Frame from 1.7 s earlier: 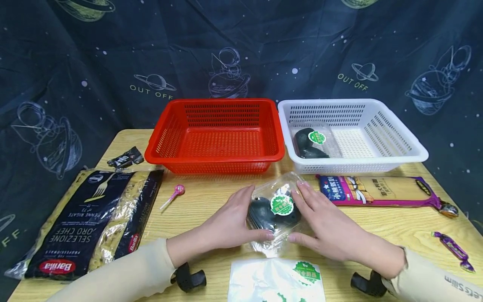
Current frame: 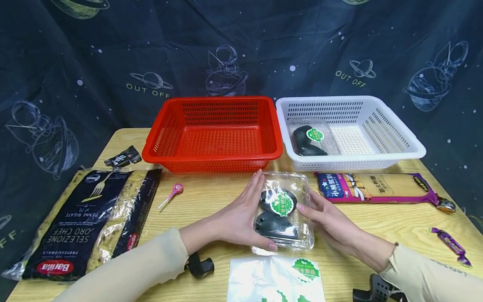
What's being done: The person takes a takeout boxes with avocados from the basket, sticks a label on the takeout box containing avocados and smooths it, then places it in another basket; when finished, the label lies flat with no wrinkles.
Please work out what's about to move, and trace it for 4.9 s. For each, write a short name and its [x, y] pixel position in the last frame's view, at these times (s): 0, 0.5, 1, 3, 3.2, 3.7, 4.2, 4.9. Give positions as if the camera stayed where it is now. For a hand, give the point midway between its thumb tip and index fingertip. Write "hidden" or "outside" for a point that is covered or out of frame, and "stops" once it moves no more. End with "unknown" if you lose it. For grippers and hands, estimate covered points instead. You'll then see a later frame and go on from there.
clear takeout box of avocados with green label: [284, 211] [285, 210] [289, 214] [375, 121] [370, 128] [364, 134] [361, 137] [360, 140]
left hand: [263, 208] [264, 209] [288, 174] [288, 141] unknown
right hand: [293, 195] [294, 197] [299, 198] [380, 105] [371, 111] [360, 121] [364, 130] [369, 141]

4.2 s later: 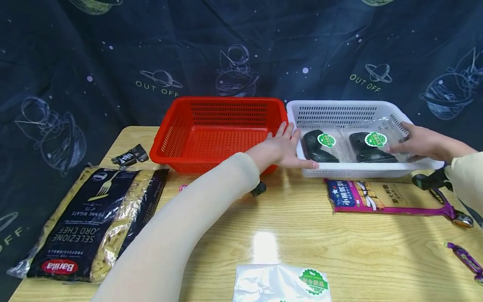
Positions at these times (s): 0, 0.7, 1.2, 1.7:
right hand: [380, 136] [385, 147] unknown

